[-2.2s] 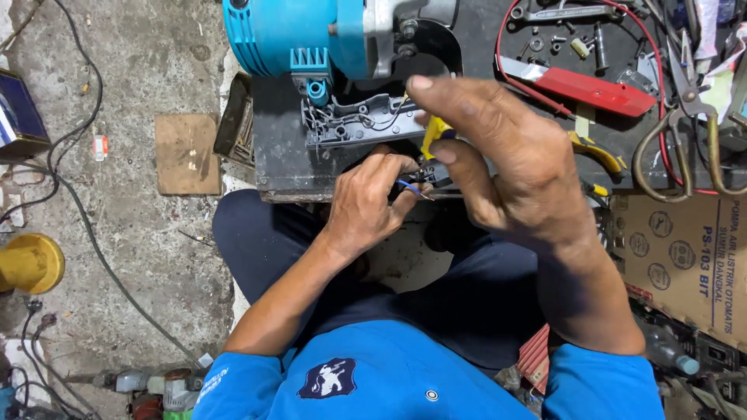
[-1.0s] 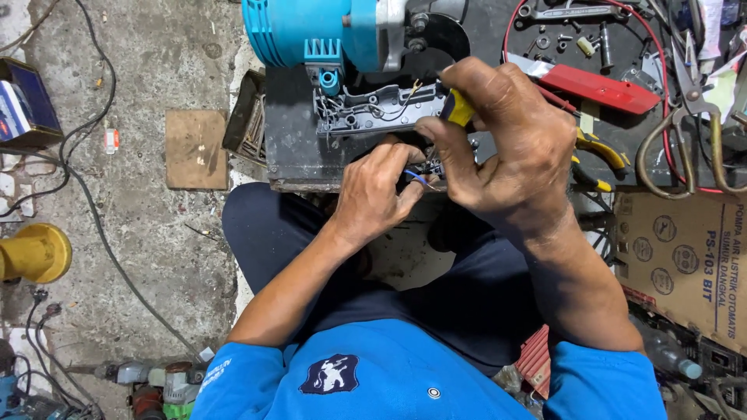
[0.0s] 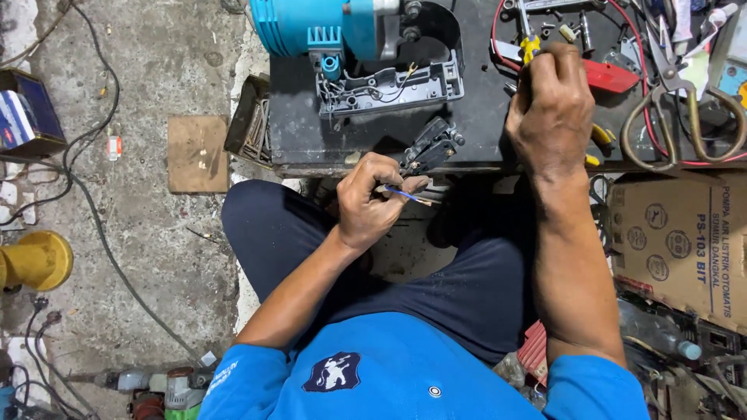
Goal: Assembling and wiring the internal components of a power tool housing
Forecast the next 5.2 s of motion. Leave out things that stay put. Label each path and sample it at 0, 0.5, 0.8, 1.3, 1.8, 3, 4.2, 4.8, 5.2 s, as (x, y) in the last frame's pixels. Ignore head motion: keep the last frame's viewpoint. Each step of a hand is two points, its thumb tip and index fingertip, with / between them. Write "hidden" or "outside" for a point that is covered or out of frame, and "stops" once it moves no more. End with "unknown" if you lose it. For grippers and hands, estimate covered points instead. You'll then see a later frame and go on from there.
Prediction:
yellow-handled screwdriver: (529, 49) (498, 57) stops
black trigger switch: (431, 146) (415, 145) (405, 151) (405, 154) (427, 136) (418, 146) (387, 159) (398, 132) (361, 123)
beige power cord with blue lead: (389, 190) (375, 194) (364, 196) (361, 192) (370, 176) (358, 169) (377, 203) (320, 168) (222, 148)
left hand: (421, 179)/(395, 184) (409, 173)/(381, 187) (399, 179)/(371, 192) (387, 181)/(371, 180) (303, 318)/(321, 342) (364, 167)/(365, 160) (379, 217)/(379, 219) (267, 216)/(286, 200) (108, 182)/(89, 142)
right hand: (532, 87)/(532, 73) (463, 132)/(451, 119) (436, 147)/(424, 134) (432, 150)/(429, 142) (452, 147)/(453, 123) (448, 154)/(455, 138) (405, 165)/(397, 161) (396, 153)/(413, 114) (369, 141)/(372, 85)

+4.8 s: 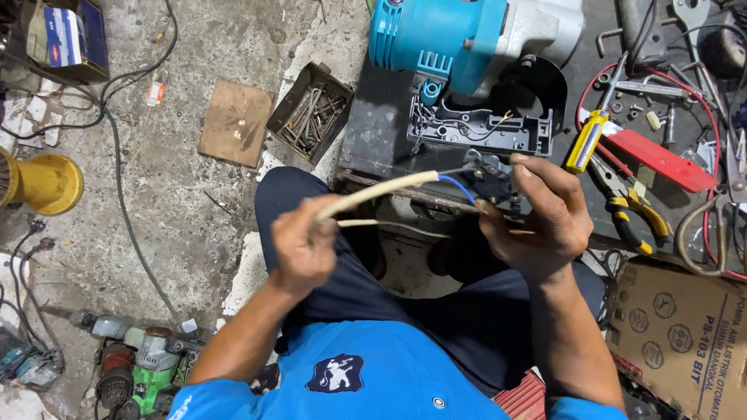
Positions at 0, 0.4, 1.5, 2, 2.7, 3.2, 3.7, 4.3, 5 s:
black trigger switch: (490, 178) (468, 165) (459, 100) (368, 56) (387, 43) (458, 85) (444, 113) (467, 117) (487, 120)
beige power cord with blue lead: (391, 187) (337, 156) (422, 116) (322, 92) (384, 119) (426, 134) (418, 134) (429, 134) (453, 138)
left hand: (330, 221)/(345, 207) (227, 164)/(219, 121) (408, 116)/(421, 103) (324, 92)/(323, 85) (434, 148)/(444, 107) (452, 157)/(462, 144) (438, 149)/(441, 147) (447, 148)/(451, 147) (444, 153)/(460, 147)
right hand: (477, 196)/(515, 168) (464, 182)/(499, 137) (496, 131)/(548, 89) (413, 158)/(420, 152) (455, 160)/(464, 148) (457, 162)/(461, 151) (490, 166)/(486, 156) (506, 169)/(493, 167) (614, 214)/(648, 190)

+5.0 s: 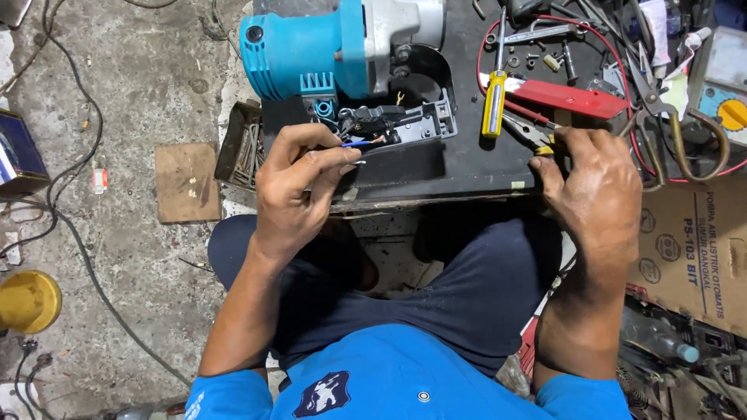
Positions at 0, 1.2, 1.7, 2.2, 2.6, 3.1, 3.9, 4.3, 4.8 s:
beige power cord with blue lead: (348, 146) (360, 153) (346, 153) (356, 151) (358, 152) (329, 171) stops
large brass-handled scissors: (656, 110) (662, 113) (669, 129) (677, 150) (473, 192) (401, 196) (398, 188) (395, 185) (394, 181)
left hand: (348, 162)/(356, 153) (349, 161)/(353, 153) (345, 161)/(348, 160) (349, 154)/(351, 154) (356, 155)/(356, 153) (362, 155)/(359, 153) (359, 155)/(356, 149) (354, 152)/(354, 151) (352, 150)/(353, 154)
right hand: (540, 164)/(562, 133) (679, 144)/(702, 123) unknown

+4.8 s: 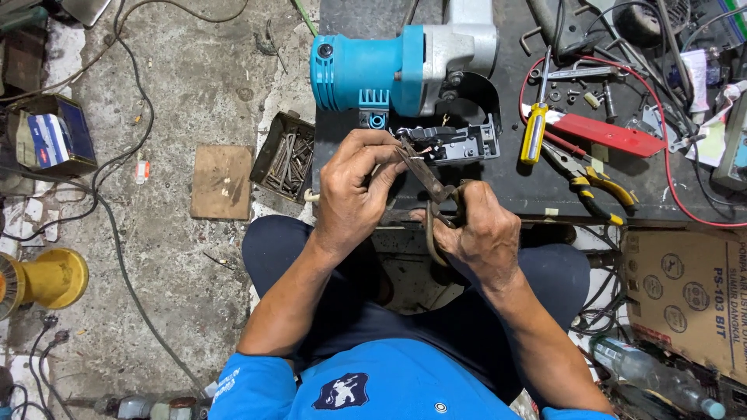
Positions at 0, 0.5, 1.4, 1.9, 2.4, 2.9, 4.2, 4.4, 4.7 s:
beige power cord with blue lead: (376, 171) (378, 171) (311, 198) stops
left hand: (401, 157)/(402, 161) (402, 158)/(401, 163) (400, 157)/(405, 161) (404, 160)/(408, 163) (406, 160)/(406, 164) (404, 160)/(407, 165) (406, 162)/(409, 165) (420, 174)/(405, 169) (424, 170)/(401, 169)

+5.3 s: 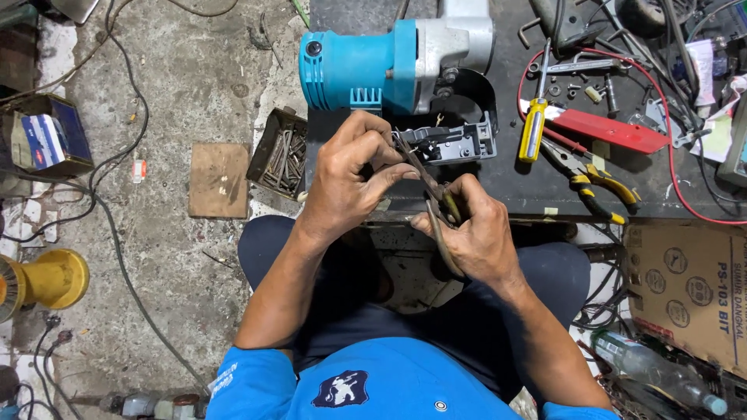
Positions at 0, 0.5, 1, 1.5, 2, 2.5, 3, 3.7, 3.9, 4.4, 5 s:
black trigger switch: (431, 139) (429, 139) (419, 142) (413, 140) (414, 141) (407, 134) stops
beige power cord with blue lead: (303, 196) (302, 197) (302, 198) (365, 164) (360, 166) (360, 167) (363, 171) (380, 160) (380, 160) (383, 163) (383, 166)
large brass-handled scissors: (434, 190) (434, 190) (472, 204) (614, 123) stops
left hand: (416, 165)/(395, 166) (413, 162)/(393, 169) (409, 160)/(390, 169) (396, 163)/(394, 155) (388, 163)/(391, 153) (388, 156)/(396, 153) (389, 157)/(397, 156) (378, 152)/(396, 141) (377, 153)/(391, 147) (378, 155)/(393, 155) (374, 165)/(388, 156)
right hand: (411, 221)/(447, 210) (411, 219)/(445, 208) (447, 192)/(468, 192) (613, 145)/(649, 142) (471, 156)/(471, 131) (411, 144)/(410, 151) (407, 159)/(404, 146) (404, 148)/(401, 142) (404, 149)/(401, 152) (407, 163)/(401, 162) (404, 160)/(407, 163)

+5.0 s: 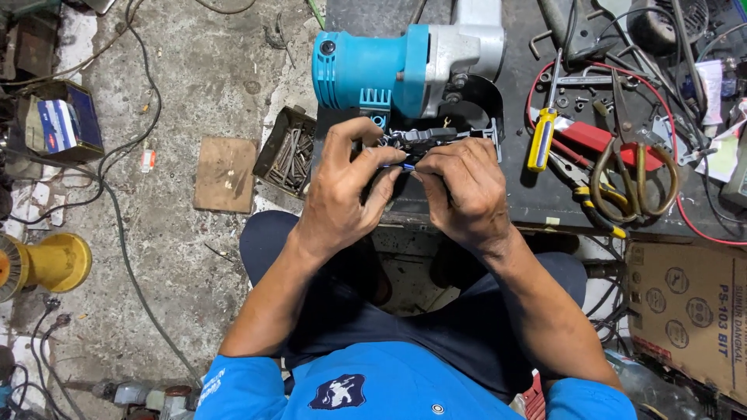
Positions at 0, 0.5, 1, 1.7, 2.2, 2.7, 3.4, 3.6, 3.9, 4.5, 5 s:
left hand: (388, 165)/(402, 157) (398, 166)/(406, 162) (399, 166)/(407, 162) (403, 169)/(409, 165) stops
right hand: (418, 162)/(421, 165) (423, 162)/(417, 165) (425, 161)/(418, 168) (429, 161)/(422, 167) (426, 164)/(419, 172) (428, 163)/(427, 157) (447, 163)/(439, 156) (433, 164)/(426, 159) (430, 163)/(425, 161) (430, 168)/(428, 164) (427, 167)/(427, 168)

